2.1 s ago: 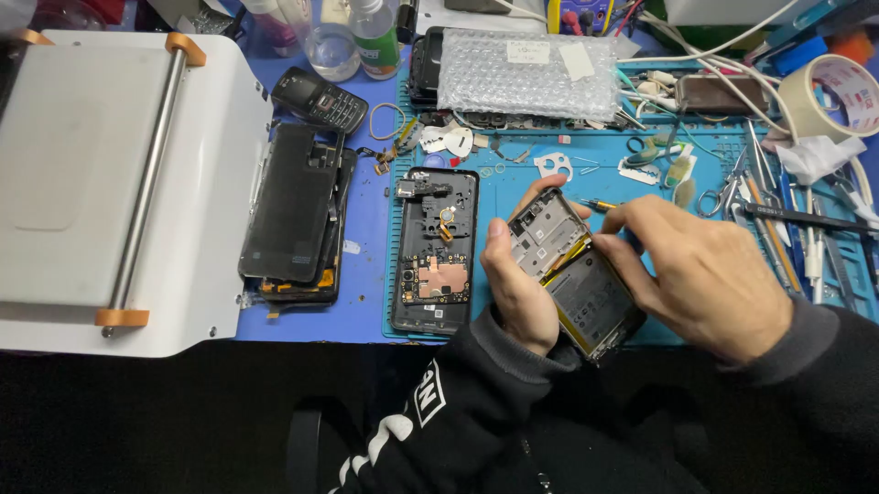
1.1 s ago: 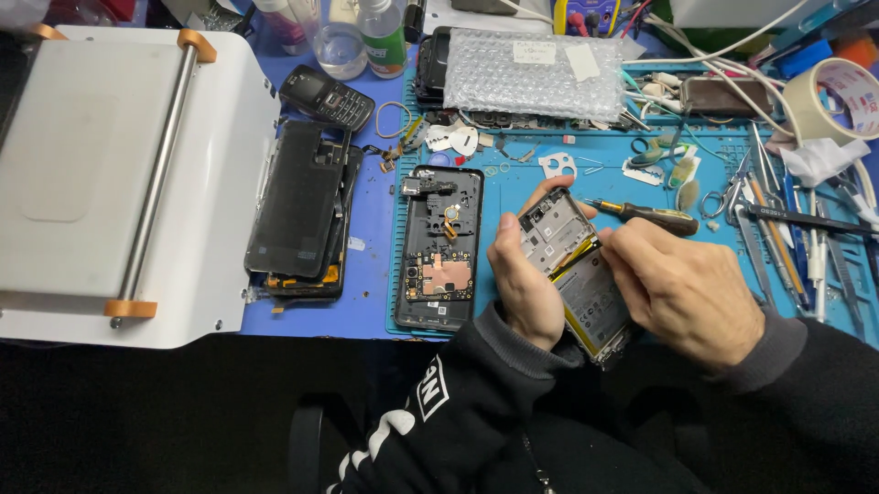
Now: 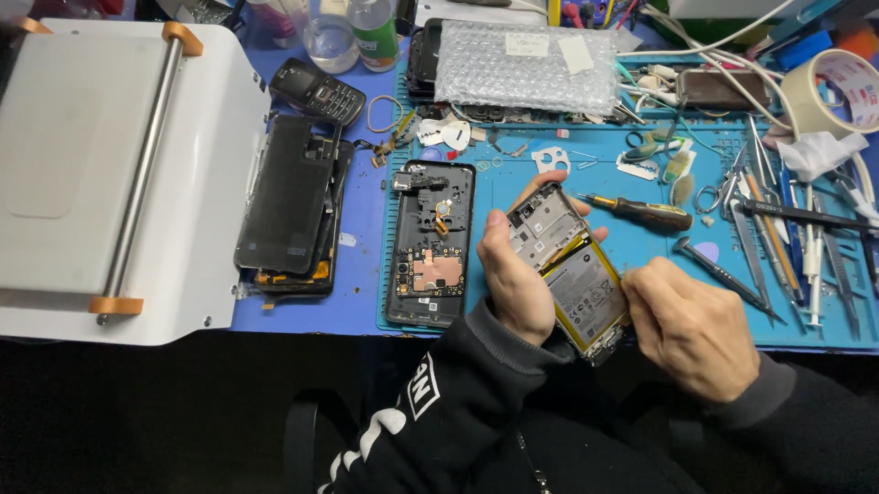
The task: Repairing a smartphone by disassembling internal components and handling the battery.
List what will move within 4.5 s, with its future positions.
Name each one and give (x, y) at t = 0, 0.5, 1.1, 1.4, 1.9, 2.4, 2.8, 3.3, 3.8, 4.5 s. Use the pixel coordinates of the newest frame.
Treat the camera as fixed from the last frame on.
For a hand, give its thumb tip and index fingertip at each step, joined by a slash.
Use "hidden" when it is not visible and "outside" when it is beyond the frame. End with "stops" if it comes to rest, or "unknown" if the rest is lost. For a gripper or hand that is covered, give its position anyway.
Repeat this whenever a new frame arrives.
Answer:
small black pry pick: hidden hidden hidden hidden (684, 257) (647, 289) (647, 289) (629, 260) (617, 259) (602, 254)
right hand: (629, 296)/(630, 286) (610, 265)/(615, 264) (602, 260)/(612, 258) (624, 286)/(629, 281) (692, 275)/(695, 266) (688, 290)/(708, 276) (666, 304)/(672, 269) (644, 265)/(643, 256) (624, 266)/(639, 260) (606, 262)/(617, 262)

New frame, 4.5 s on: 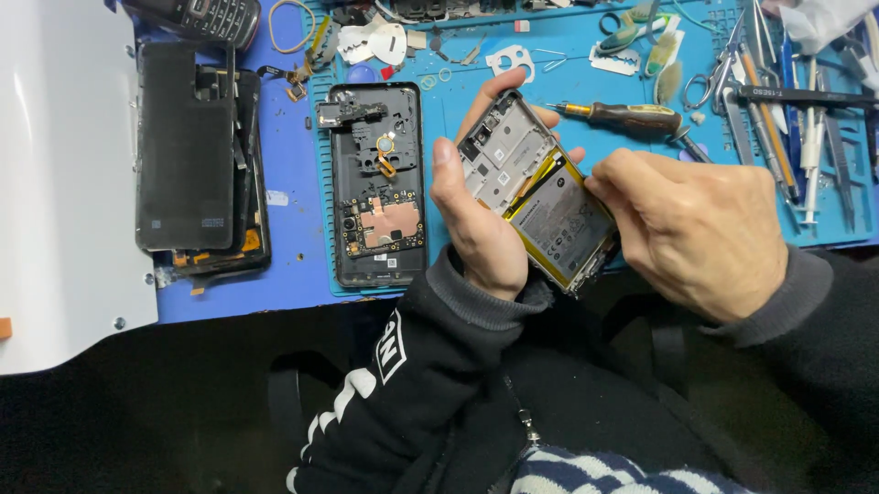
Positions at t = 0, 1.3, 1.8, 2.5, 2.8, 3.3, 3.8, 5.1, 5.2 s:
opened smartphone frame with yellow-edged battery: (538, 191) (543, 192) (538, 193) (538, 192) (530, 187) (526, 185) (521, 187) stops
small black pry pick: (586, 178) (574, 144) (569, 147) (591, 187) (600, 205) hidden hidden hidden hidden
left hand: (430, 142)/(519, 88) (437, 126)/(521, 73) (438, 131)/(520, 79) (432, 125)/(516, 71) (425, 125)/(509, 71) (422, 128)/(509, 70) (419, 129)/(508, 85) (420, 130)/(507, 74) (417, 130)/(505, 75)
right hand: (591, 189)/(604, 188) (586, 174)/(590, 153) (581, 170)/(582, 160) (596, 200)/(597, 190) (607, 222)/(612, 214) (593, 193)/(595, 188) (562, 153)/(560, 150) (589, 194)/(588, 192) (583, 187)/(582, 185)

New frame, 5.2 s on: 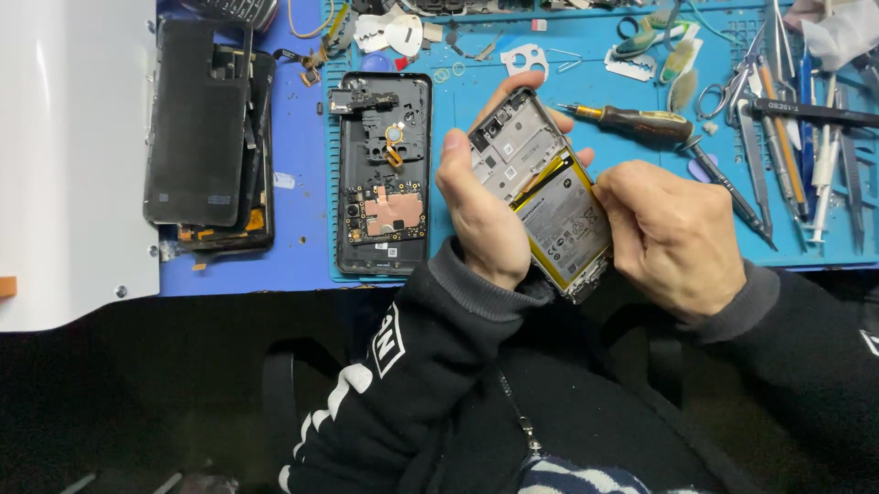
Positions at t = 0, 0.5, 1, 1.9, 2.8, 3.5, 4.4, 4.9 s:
small black pry pick: hidden hidden (581, 155) (616, 215) hidden hidden hidden (579, 154)
right hand: (605, 195)/(604, 193) (584, 166)/(588, 163) (593, 171)/(598, 163) (627, 229)/(629, 221) (589, 166)/(595, 165) (605, 211)/(614, 209) (605, 199)/(606, 199) (591, 167)/(597, 165)

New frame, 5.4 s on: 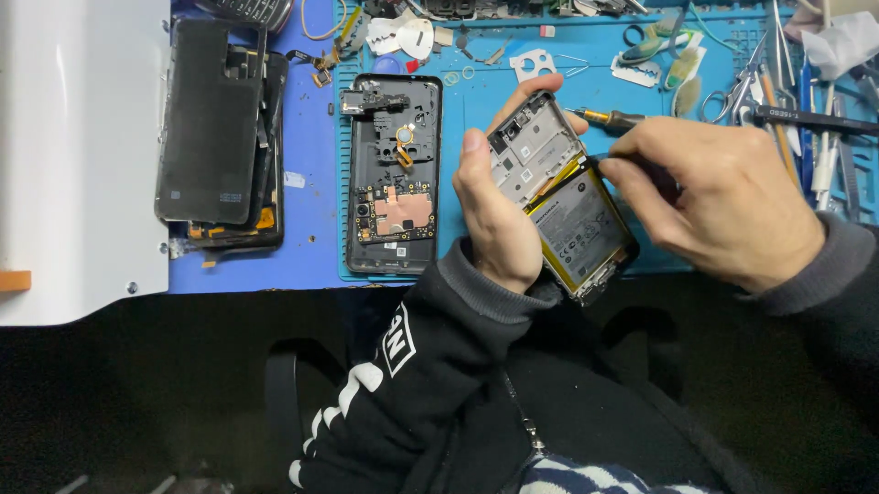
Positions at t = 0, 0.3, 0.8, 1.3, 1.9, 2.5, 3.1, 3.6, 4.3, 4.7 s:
small black pry pick: (596, 161) (589, 157) (608, 193) (620, 219) hidden hidden hidden hidden hidden (595, 163)
left hand: (462, 132)/(553, 94) (463, 131)/(550, 94) (462, 127)/(549, 89) (465, 129)/(552, 90) (481, 129)/(566, 88) (478, 130)/(563, 89) (470, 129)/(560, 85) (474, 135)/(560, 99) (467, 135)/(548, 89) (467, 131)/(556, 94)
right hand: (612, 172)/(622, 162) (597, 166)/(612, 163) (613, 206)/(623, 201) (627, 232)/(637, 231) (610, 172)/(616, 172) (623, 220)/(630, 216) (631, 224)/(632, 221) (603, 175)/(606, 175) (596, 161)/(603, 167) (606, 171)/(615, 165)

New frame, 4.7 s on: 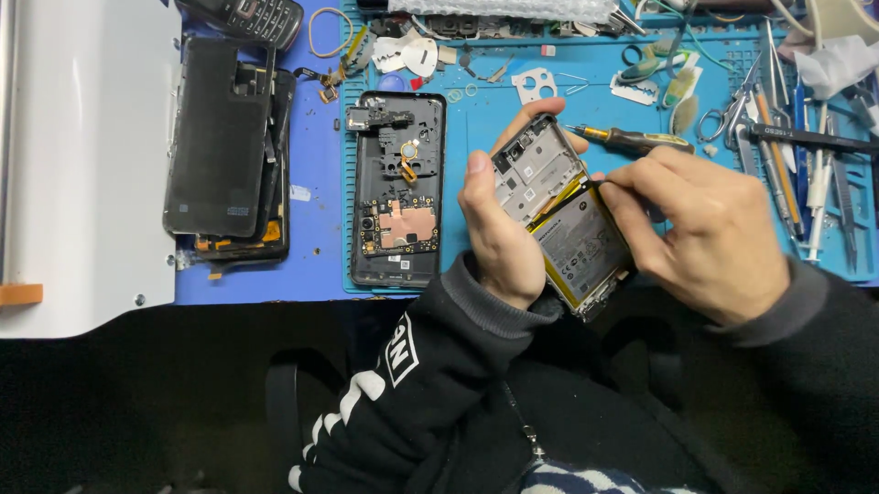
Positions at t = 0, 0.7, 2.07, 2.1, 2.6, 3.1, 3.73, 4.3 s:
small black pry pick: (595, 182) (588, 179) (590, 184) (590, 184) (619, 239) hidden hidden hidden
right hand: (605, 190)/(614, 184) (606, 195)/(611, 183) (598, 195)/(607, 194) (598, 197)/(607, 195) (629, 256)/(643, 253) (637, 249)/(653, 222) (629, 247)/(639, 245) (600, 211)/(610, 211)

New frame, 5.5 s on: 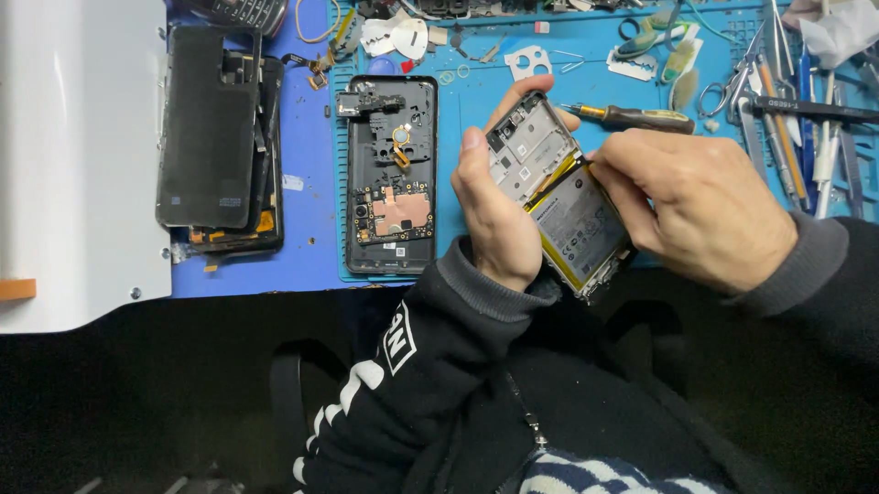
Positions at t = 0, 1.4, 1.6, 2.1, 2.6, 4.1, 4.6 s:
small black pry pick: (586, 159) (627, 219) (626, 222) (623, 222) (613, 206) hidden hidden
right hand: (597, 181)/(603, 172) (636, 238)/(649, 228) (633, 239)/(649, 236) (630, 233)/(644, 235) (619, 218)/(626, 217) (618, 211)/(618, 203) (625, 230)/(630, 225)

